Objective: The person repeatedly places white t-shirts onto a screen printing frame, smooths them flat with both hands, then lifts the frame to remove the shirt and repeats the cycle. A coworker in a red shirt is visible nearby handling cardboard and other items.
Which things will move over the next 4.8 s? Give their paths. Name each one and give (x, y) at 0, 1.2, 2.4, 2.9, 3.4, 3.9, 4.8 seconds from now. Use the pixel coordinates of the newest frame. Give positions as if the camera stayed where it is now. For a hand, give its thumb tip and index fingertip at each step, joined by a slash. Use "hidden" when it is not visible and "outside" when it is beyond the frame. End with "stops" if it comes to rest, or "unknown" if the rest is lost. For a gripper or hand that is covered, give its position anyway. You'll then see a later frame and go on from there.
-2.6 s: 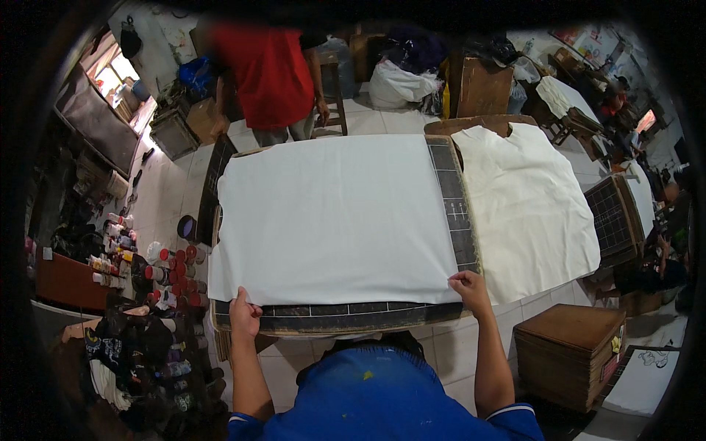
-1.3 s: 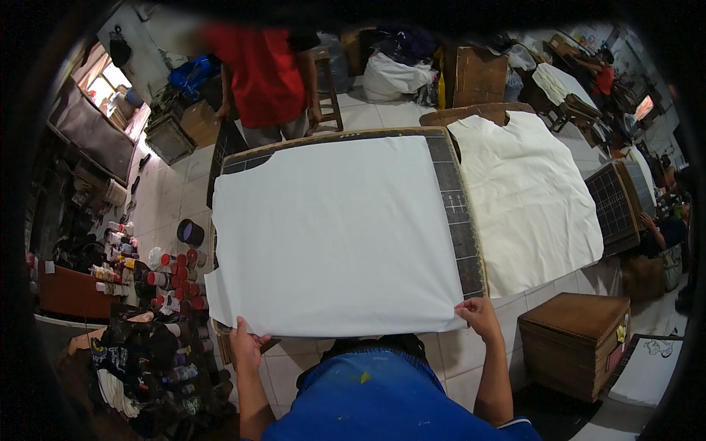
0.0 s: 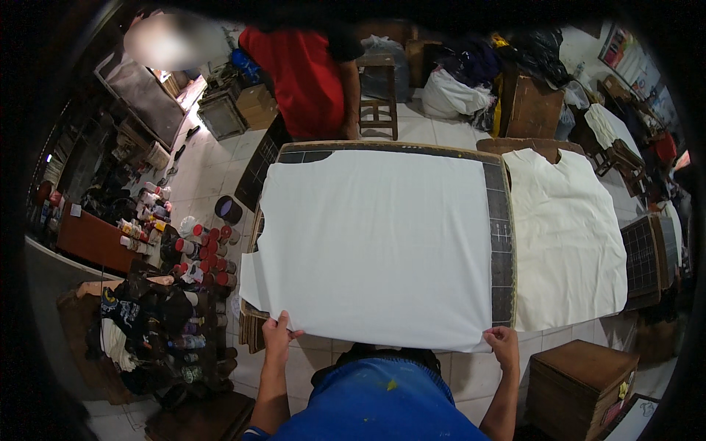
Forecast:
left hand: (284, 311)/(289, 311) (286, 314)/(290, 313) (306, 333)/(306, 336) (325, 341)/(319, 342) outside outside/(521, 411) (390, 293)/(379, 269)
right hand: (486, 336)/(486, 335) (485, 333)/(485, 334) (479, 345)/(481, 344) (489, 295)/(495, 295) (493, 271)/(498, 273) (490, 257)/(494, 257) (441, 188)/(449, 168)

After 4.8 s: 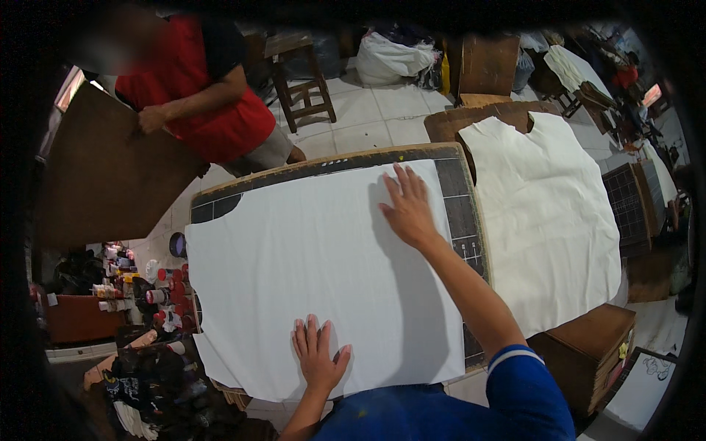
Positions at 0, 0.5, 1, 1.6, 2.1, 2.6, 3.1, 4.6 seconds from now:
left hand: (347, 346)/(328, 323) (356, 319)/(341, 296) (356, 320)/(341, 297) (356, 320)/(341, 297) (356, 321)/(343, 297) (360, 321)/(345, 297) stops
right hand: (383, 204)/(389, 175) (438, 191)/(445, 194) (440, 194)/(446, 198) (373, 195)/(389, 164) (377, 267)/(385, 226) (370, 280)/(344, 259) (343, 256)/(316, 238) (339, 267)/(316, 242)

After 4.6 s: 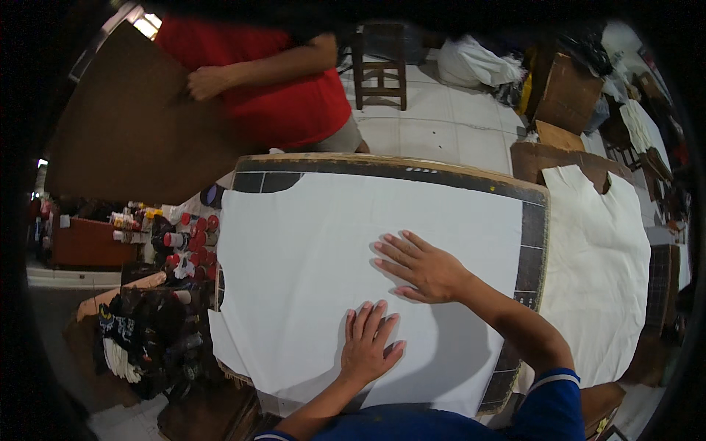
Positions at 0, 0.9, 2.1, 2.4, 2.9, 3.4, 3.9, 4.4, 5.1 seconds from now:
left hand: (401, 344)/(394, 318) (398, 343)/(393, 316) (211, 335)/(211, 330) (212, 336)/(209, 327) (276, 368)/(261, 350) (334, 361)/(318, 328) (318, 255)/(313, 212) (328, 216)/(323, 175) (298, 269)/(277, 232)
right hand: (395, 287)/(377, 253) (314, 235)/(307, 200) (261, 349)/(254, 321) (253, 379)/(236, 358) (353, 397)/(352, 373) (391, 377)/(394, 357) (396, 383)/(403, 361) (400, 385)/(407, 361) (401, 382)/(408, 360)

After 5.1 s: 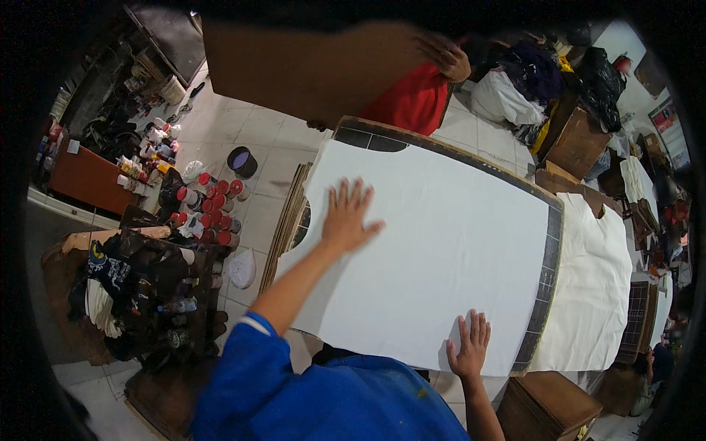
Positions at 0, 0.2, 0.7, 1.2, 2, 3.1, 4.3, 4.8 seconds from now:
white t-shirt panel: (591, 282) (591, 282) (591, 282) (591, 282) (585, 297) (585, 281) (618, 252) (597, 311)
left hand: (381, 224)/(367, 188) (412, 306)/(407, 269) (428, 383)/(445, 363) (449, 389)/(449, 373) (384, 381)/(374, 372) (485, 384)/(480, 374) (481, 357)/(480, 344) (564, 330)/(564, 315)
right hand: (451, 342)/(462, 317) (449, 341)/(461, 317) (459, 369)/(466, 350) (521, 364)/(528, 358) (518, 360)/(520, 358) (561, 360)/(556, 360) (679, 301)/(680, 289) (598, 428)/(611, 412)

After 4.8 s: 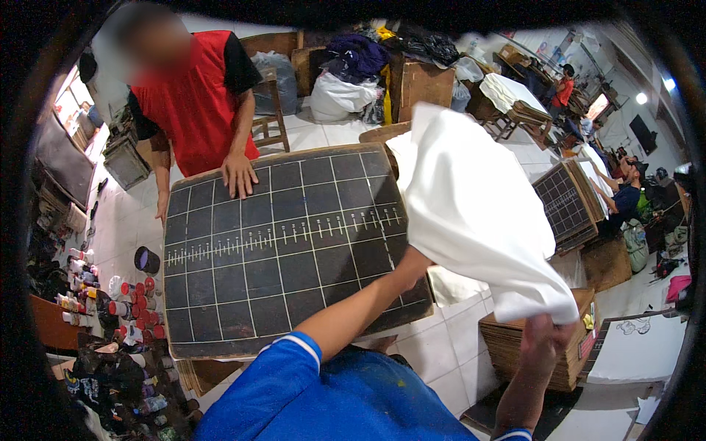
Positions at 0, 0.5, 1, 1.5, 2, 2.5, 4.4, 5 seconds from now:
white t-shirt panel: (480, 209) (480, 228) (432, 263) (333, 242) (255, 205) (255, 127) (274, 231) (277, 242)
left hand: (439, 247)/(436, 235) (380, 200)/(380, 182) (262, 314)/(273, 287) (133, 350)/(136, 323) (72, 245)/(77, 236) (91, 135)/(95, 136) (186, 304)/(196, 306) (187, 331)/(200, 331)
right hand: (541, 313)/(549, 285) (628, 343)/(631, 318) (621, 248)/(616, 226) (594, 136)/(574, 110) (530, 87)/(517, 76) (454, 21)/(446, 20) (393, 267)/(400, 274) (402, 291)/(407, 301)

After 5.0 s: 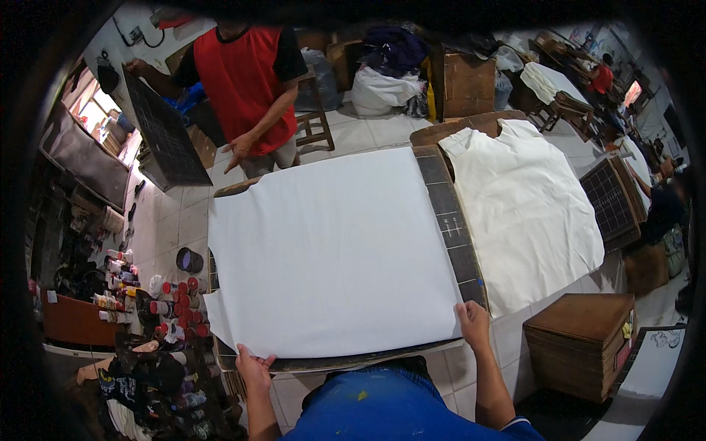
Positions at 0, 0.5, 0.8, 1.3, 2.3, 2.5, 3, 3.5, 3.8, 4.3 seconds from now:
white t-shirt panel: (333, 259) (334, 264) (334, 266) (334, 270) stops
left hand: (236, 343)/(249, 341) (235, 353)/(248, 352) (236, 357)/(249, 356) (237, 360)/(249, 361) (248, 360)/(257, 360) (258, 360)/(262, 358) (262, 363)/(266, 360) (264, 364)/(268, 362) (265, 364)/(268, 363) (267, 364)/(274, 368)
right hand: (459, 304)/(462, 313) (460, 314)/(464, 324) (460, 319)/(464, 328) (459, 325)/(463, 334) (458, 327)/(465, 333) (461, 326)/(466, 333) (464, 326)/(470, 333) (465, 326)/(469, 333) (464, 327)/(468, 334) (463, 333)/(465, 341)

